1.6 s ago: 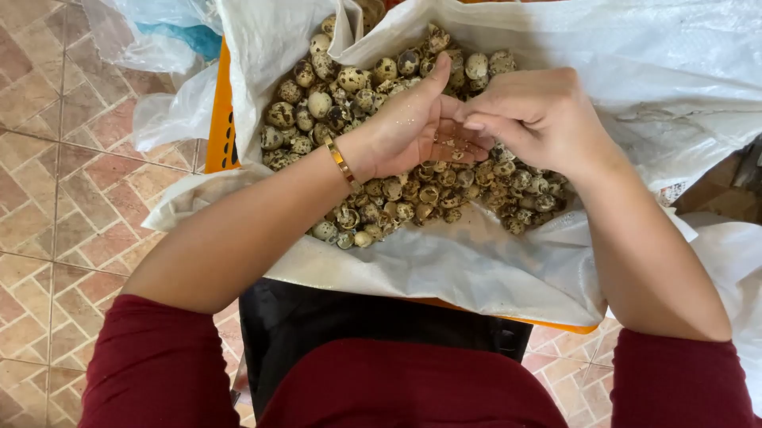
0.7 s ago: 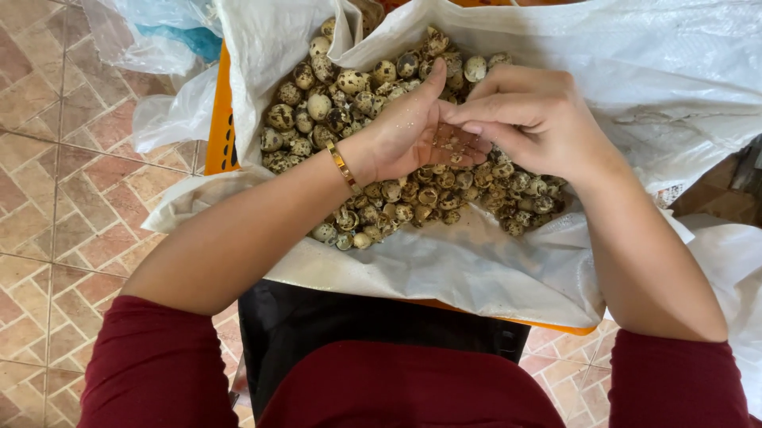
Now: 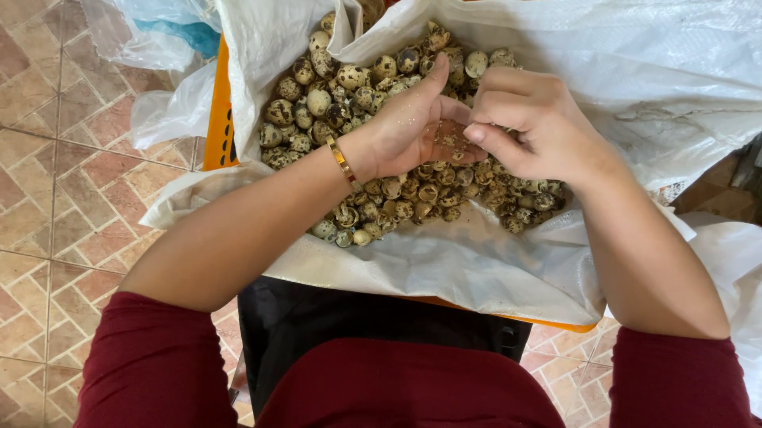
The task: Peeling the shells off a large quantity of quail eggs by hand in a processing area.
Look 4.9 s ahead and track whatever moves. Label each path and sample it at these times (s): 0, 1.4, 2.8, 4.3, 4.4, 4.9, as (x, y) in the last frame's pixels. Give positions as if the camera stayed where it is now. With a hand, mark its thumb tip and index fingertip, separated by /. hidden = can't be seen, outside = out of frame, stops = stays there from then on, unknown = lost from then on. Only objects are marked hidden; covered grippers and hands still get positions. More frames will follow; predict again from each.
clump of crushed eggshell bits: (450, 141) (447, 137) hidden (435, 118) (436, 115) (441, 116)
left hand: (445, 54)/(487, 126) (446, 58)/(482, 130) (462, 107)/(472, 97) (466, 88)/(478, 102) (459, 82)/(477, 97) (439, 51)/(477, 102)
right hand: (465, 126)/(486, 141) (461, 122)/(452, 117) (524, 101)/(498, 114) (479, 83)/(464, 77) (485, 79)/(465, 73) (477, 86)/(485, 106)

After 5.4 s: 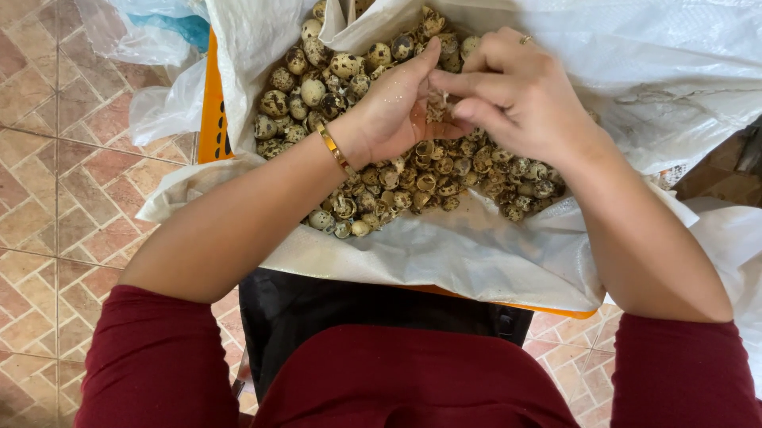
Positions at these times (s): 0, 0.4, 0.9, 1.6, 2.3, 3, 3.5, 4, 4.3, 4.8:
clump of crushed eggshell bits: (437, 107) (426, 91) (426, 92) (438, 111) (437, 117) (436, 118) (436, 118) (447, 119) (450, 121) (461, 118)
left hand: (439, 41)/(469, 93) (444, 53)/(463, 71) (444, 51)/(465, 76) (468, 80)/(479, 98) (457, 84)/(472, 105) (463, 95)/(465, 125) (454, 88)/(465, 101) (460, 99)/(483, 104) (472, 91)/(479, 117) (478, 91)/(453, 132)
right hand: (457, 111)/(437, 82) (472, 100)/(470, 89) (484, 93)/(475, 85) (469, 83)/(474, 75) (480, 61)/(470, 57) (476, 71)/(471, 72) stops

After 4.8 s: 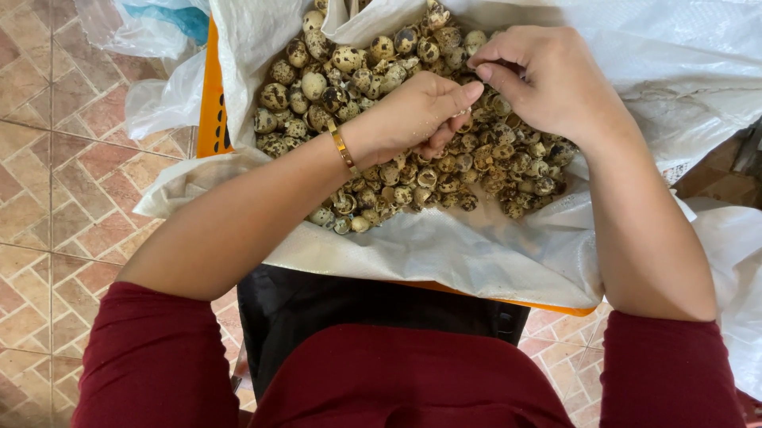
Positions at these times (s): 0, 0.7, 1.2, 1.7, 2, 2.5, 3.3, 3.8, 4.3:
clump of crushed eggshell bits: (463, 113) hidden hidden (471, 108) (480, 117) (477, 112) (472, 103) (467, 113) (469, 115)
left hand: (481, 86)/(455, 128) (483, 116)/(487, 133) (487, 114)/(467, 140) (471, 97)/(496, 107) (476, 121)/(494, 134) (483, 120)/(472, 142) (487, 78)/(458, 121) (486, 90)/(486, 125) (470, 117)/(495, 120)

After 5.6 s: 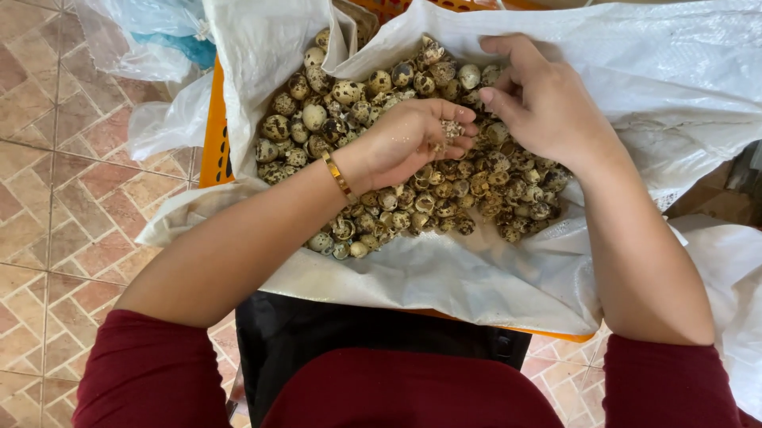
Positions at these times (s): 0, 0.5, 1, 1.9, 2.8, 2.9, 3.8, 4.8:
clump of crushed eggshell bits: (450, 131) (455, 135) (452, 129) (443, 100) (439, 107) (443, 118) (442, 115) (446, 135)
left hand: (441, 146)/(474, 119) (459, 144)/(484, 138) (439, 154)/(485, 131) (449, 85)/(470, 86) (459, 82)/(442, 121) (461, 103)/(460, 121) (462, 81)/(424, 114) (431, 68)/(478, 120)
right hand: (482, 94)/(484, 50) (479, 96)/(478, 51) (486, 87)/(479, 73) (489, 77)/(482, 67) (488, 82)/(483, 73) (489, 82)/(483, 71) (468, 150)/(445, 142) (462, 133)/(445, 113)

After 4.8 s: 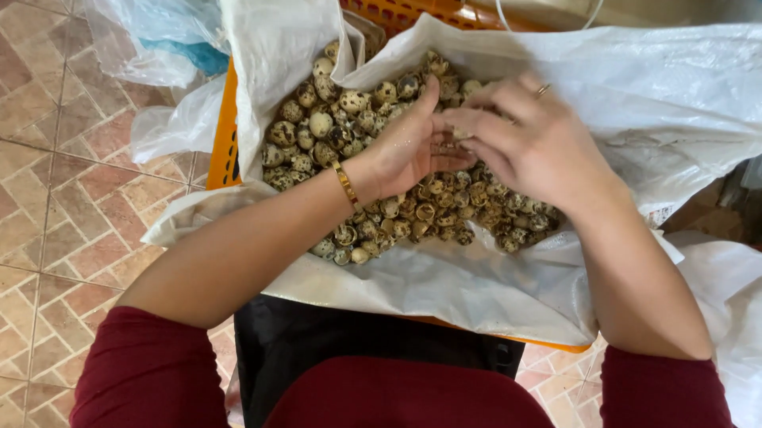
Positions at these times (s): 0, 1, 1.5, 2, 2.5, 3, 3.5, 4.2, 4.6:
clump of crushed eggshell bits: (448, 143) (450, 142) (440, 128) (449, 128) hidden hidden hidden hidden hidden
cracked speckled quail egg: (462, 132) (478, 120) (475, 125) (499, 94) (501, 93) (511, 84) (519, 70) (510, 74) (504, 94)
left hand: (435, 77)/(479, 129) (456, 95)/(480, 126) (469, 134)/(466, 126) (444, 151)/(466, 117) (472, 141)/(482, 143) (450, 110)/(468, 89) (441, 136)/(429, 102) (431, 211)/(447, 223) (459, 141)/(473, 144)
right hand: (463, 141)/(448, 121) (488, 119)/(466, 94) (469, 138)/(459, 116) (484, 110)/(491, 78) (483, 106)/(490, 81) (498, 91)/(503, 83) (526, 63)/(503, 69) (518, 72)/(499, 74) (494, 114)/(497, 75)

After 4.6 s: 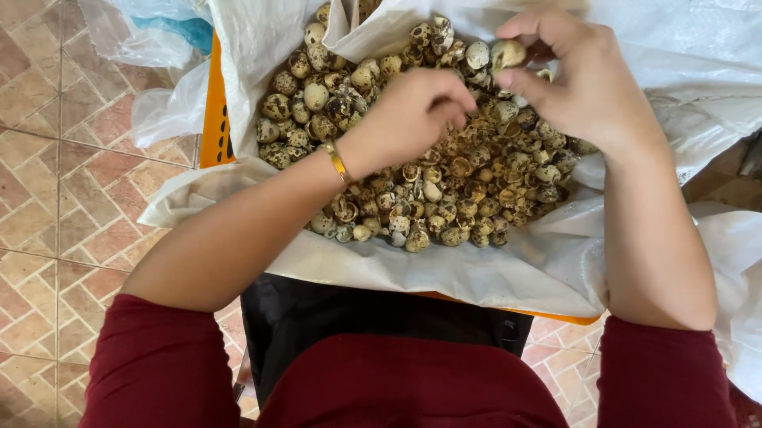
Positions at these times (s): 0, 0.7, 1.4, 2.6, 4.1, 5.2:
left hand: (461, 108)/(476, 112) (454, 55)/(447, 108) (452, 58)/(457, 86) (477, 126)/(473, 129) (458, 73)/(457, 103) (450, 32)/(451, 74)
right hand: (497, 77)/(501, 34) (477, 114)/(482, 115) (463, 127)/(460, 128) (458, 130)/(495, 127) (479, 78)/(513, 98) (452, 115)/(454, 103)

